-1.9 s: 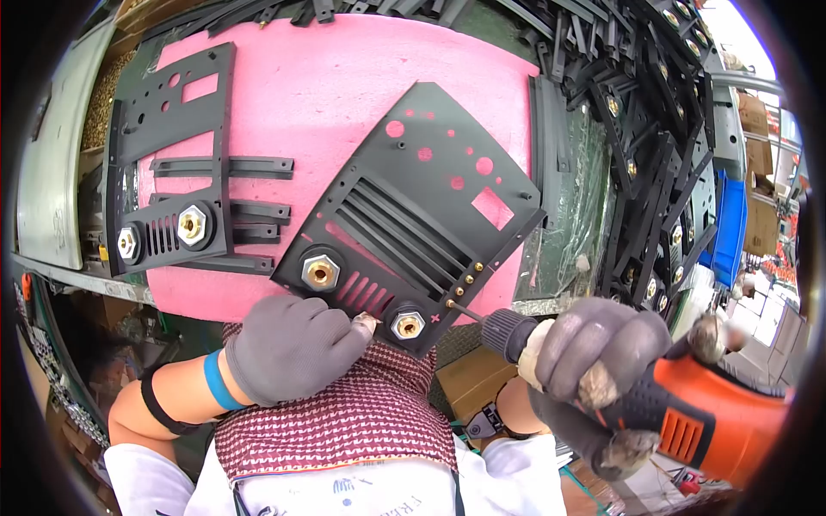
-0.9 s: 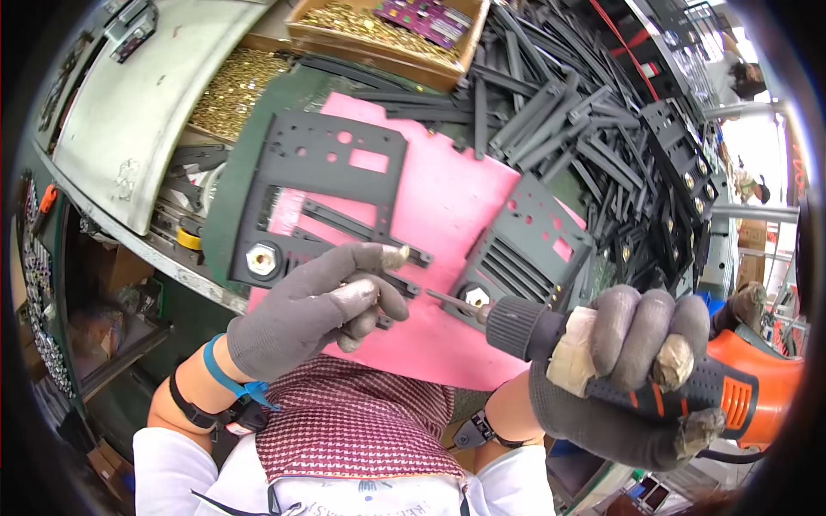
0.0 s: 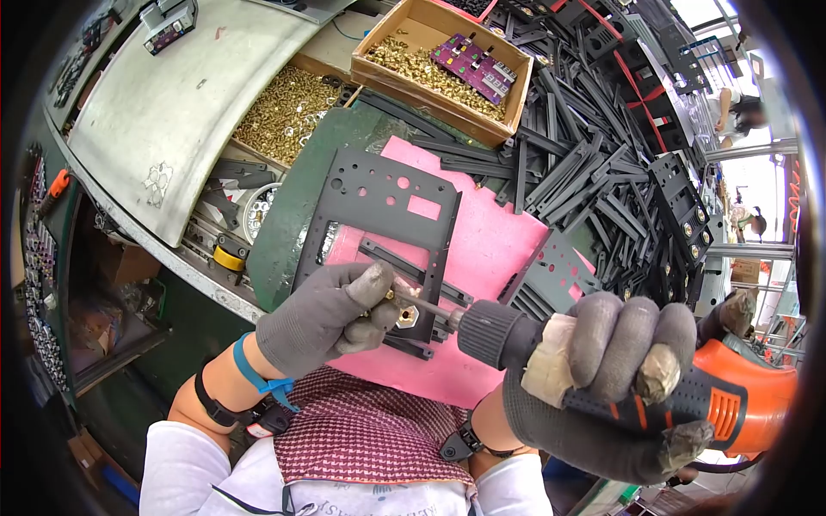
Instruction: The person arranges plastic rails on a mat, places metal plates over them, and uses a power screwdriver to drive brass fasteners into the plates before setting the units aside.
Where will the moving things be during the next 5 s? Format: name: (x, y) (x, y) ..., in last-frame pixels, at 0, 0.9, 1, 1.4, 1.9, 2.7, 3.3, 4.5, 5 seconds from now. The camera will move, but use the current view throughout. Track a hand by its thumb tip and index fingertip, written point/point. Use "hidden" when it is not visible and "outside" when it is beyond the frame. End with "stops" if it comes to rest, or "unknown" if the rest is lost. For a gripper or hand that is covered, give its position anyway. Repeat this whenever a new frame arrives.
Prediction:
orange and black power screwdriver: (652, 384) (648, 353) (649, 353) (632, 322) (611, 313) (605, 303) (597, 300) (661, 431) (658, 438)
dark plate with holes and two hex sockets: (381, 243) (381, 252) (390, 259) (422, 279) (419, 280) (415, 288) (410, 289) (426, 288) (426, 288)
left hand: (384, 267)/(407, 299) (336, 337)/(344, 316) (342, 346)/(346, 328) (377, 361)/(378, 346) (370, 365)/(373, 349) (430, 289)/(454, 256) (426, 292)/(443, 259) (447, 315)/(464, 327) (447, 322)/(461, 344)
right hand: (686, 420)/(654, 385) (674, 415)/(652, 349) (682, 399)/(653, 337) (666, 341)/(613, 291) (643, 344)/(595, 282) (633, 336)/(590, 292) (609, 313)/(576, 283) (690, 484)/(677, 420) (674, 479)/(661, 444)

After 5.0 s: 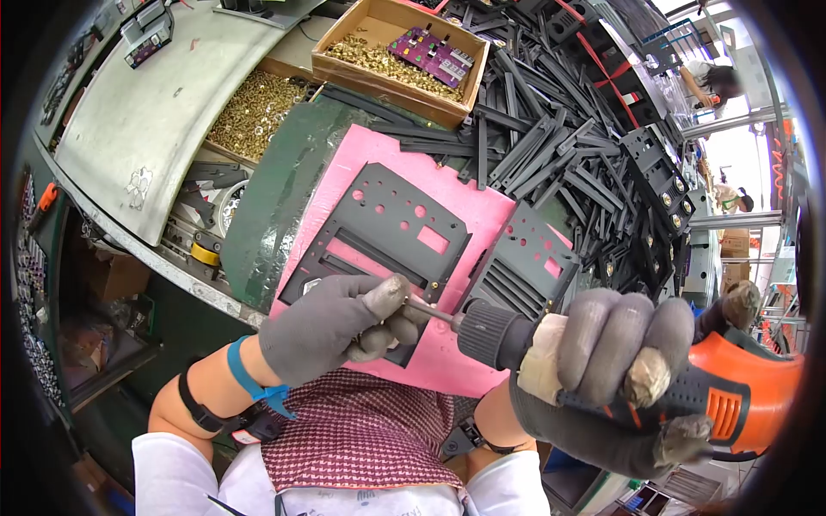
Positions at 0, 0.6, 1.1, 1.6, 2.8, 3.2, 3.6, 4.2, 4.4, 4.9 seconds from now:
orange and black power screwdriver: (652, 381) (615, 342) (588, 337) (576, 342) (481, 325) (504, 321) (520, 317) (513, 329) (521, 327) (537, 336)
dark plate with holes and two hex sockets: (381, 255) (383, 278) (379, 284) (375, 282) (366, 282) (372, 273) stops
left hand: (402, 286)/(423, 314) (342, 369)/(347, 348) (325, 369)/(335, 351) (306, 362)/(323, 351) (319, 359)/(320, 358) (330, 357)/(330, 353) (328, 361)/(329, 353) (352, 225)/(350, 202) (347, 229)/(351, 210) (339, 235)/(331, 220)
right hand: (685, 431)/(658, 387) (632, 381)/(588, 323) (597, 382)/(566, 318) (577, 410)/(552, 327) (479, 402)/(479, 275) (517, 349)/(531, 282) (535, 394)/(524, 259) (512, 354)/(517, 298) (508, 367)/(493, 318) (563, 354)/(563, 286)

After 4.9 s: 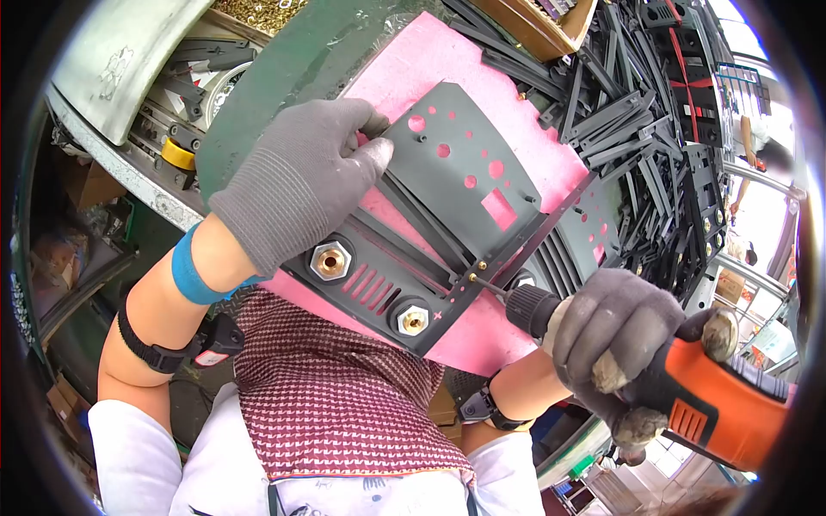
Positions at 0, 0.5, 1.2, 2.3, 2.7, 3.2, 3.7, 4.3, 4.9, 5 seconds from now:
orange and black power screwdriver: (658, 384) (713, 438) (721, 471) (672, 397) (659, 387) (641, 418) (686, 440) (721, 471) (686, 465) (662, 441)
dark plate with holes and two hex sockets: (419, 222) (464, 235) (464, 235) (414, 217) (415, 219) (411, 221) (438, 231) (438, 231) (438, 231) (428, 230)
left hand: (382, 150)/(370, 126) (383, 212)/(435, 208) (433, 216)/(456, 240) (325, 330)/(341, 310) (323, 330)/(337, 308) (318, 330)/(329, 311) (402, 261)/(442, 257) (440, 233)/(445, 275) (397, 337)/(398, 316) (359, 368)/(358, 309)
right hand: (669, 408)/(718, 347) outside/(720, 435) unknown

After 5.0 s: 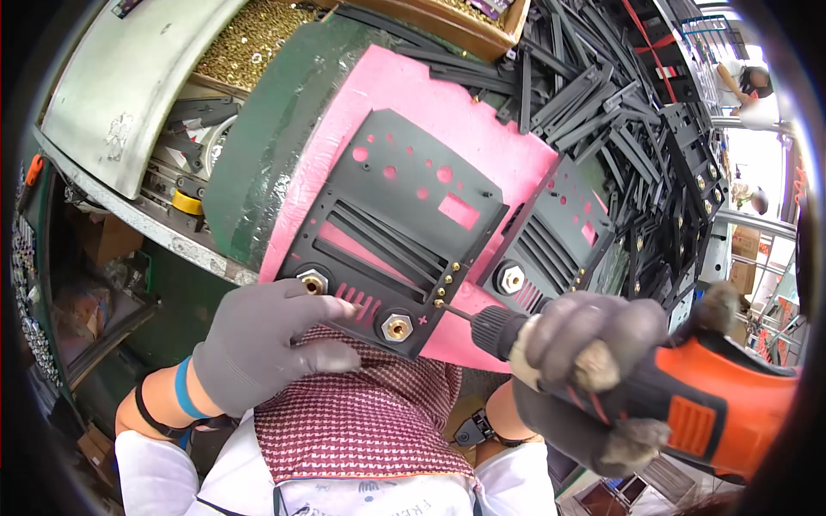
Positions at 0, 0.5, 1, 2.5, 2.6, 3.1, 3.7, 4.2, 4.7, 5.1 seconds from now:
orange and black power screwdriver: (639, 393) (615, 378) (568, 401) (607, 361) (602, 361) (589, 377) (593, 370) (602, 372) (596, 373) (602, 369)
dark plate with holes and two hex sockets: (394, 232) (385, 238) (378, 242) (412, 225) stops
right hand: (652, 470)/(641, 375) (607, 441)/(564, 363) (543, 466)/(579, 357) (655, 392)/(666, 328) (611, 420)/(674, 291) (598, 397)/(649, 348) (606, 405)/(668, 340) (615, 410)/(671, 336) (606, 412)/(648, 346) (619, 400)/(659, 341)

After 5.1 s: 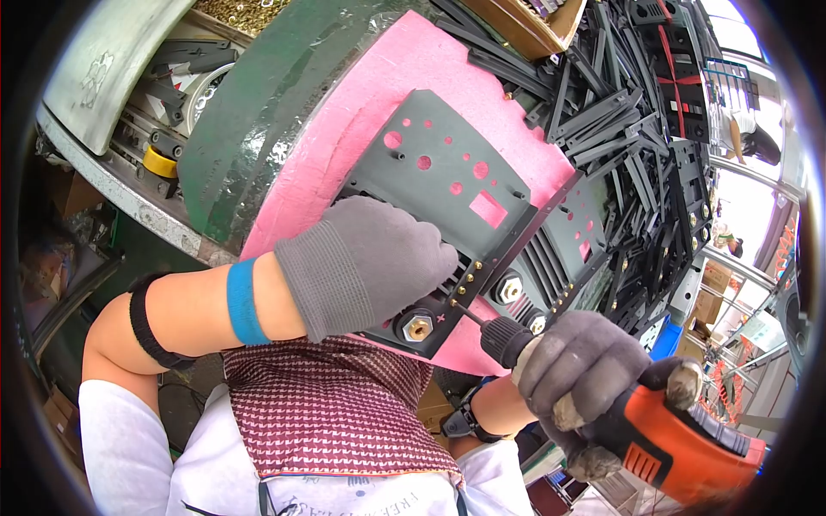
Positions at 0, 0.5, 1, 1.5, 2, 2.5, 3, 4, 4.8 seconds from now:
orange and black power screwdriver: (622, 417) (615, 424) (621, 416) (645, 458) (706, 469) (730, 461) (737, 465) (688, 363) (660, 353)
dark plate with holes and two hex sockets: (423, 223) (422, 226) (423, 226) (427, 228) (427, 228) (427, 228) (427, 228) (479, 233) (466, 233)
left hand: (422, 285)/(406, 269) (423, 285)/(407, 268) (426, 287)/(411, 269) (472, 248)/(463, 242) (436, 250)/(442, 266) (434, 188)/(449, 227) (421, 181)/(448, 259) (385, 251)/(393, 204) (393, 252)/(391, 212)
right hand: (628, 442)/(678, 404) (618, 453)/(665, 423) (634, 433)/(654, 403) outside/(731, 404) outside/(711, 463) unknown

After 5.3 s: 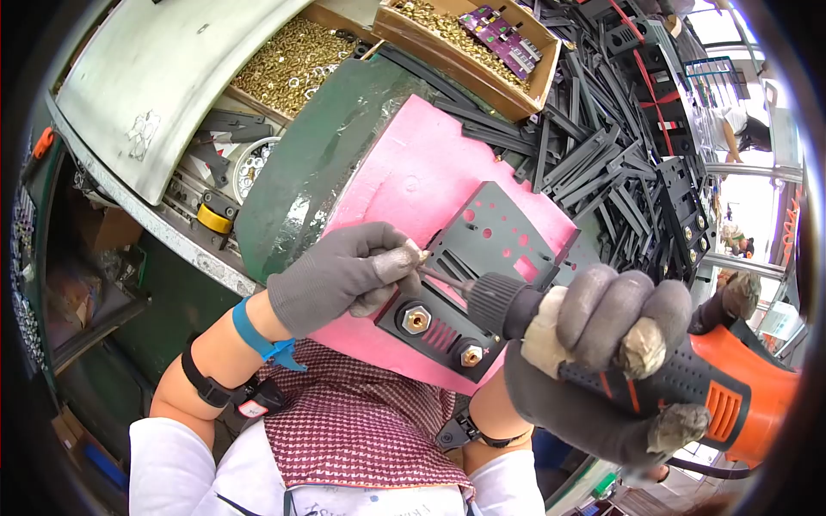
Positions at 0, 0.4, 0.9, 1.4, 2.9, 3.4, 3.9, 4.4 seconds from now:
orange and black power screwdriver: (652, 368) (663, 374) (677, 380) (658, 347) (582, 265) (623, 320) (660, 348) (662, 362)
left hand: (408, 256)/(420, 256) (408, 240)/(425, 274) (412, 222)/(435, 278) (422, 299)/(425, 240) (413, 287)/(416, 256) (396, 264)/(406, 249) (410, 230)/(417, 265) (422, 226)/(451, 259)
right hand: (662, 452)/(649, 370) (677, 448)/(656, 344) (685, 411)/(662, 373) (650, 412)/(621, 329) (614, 352)/(538, 247) (632, 394)/(571, 314) (663, 382)/(603, 327) (699, 374)/(649, 343)

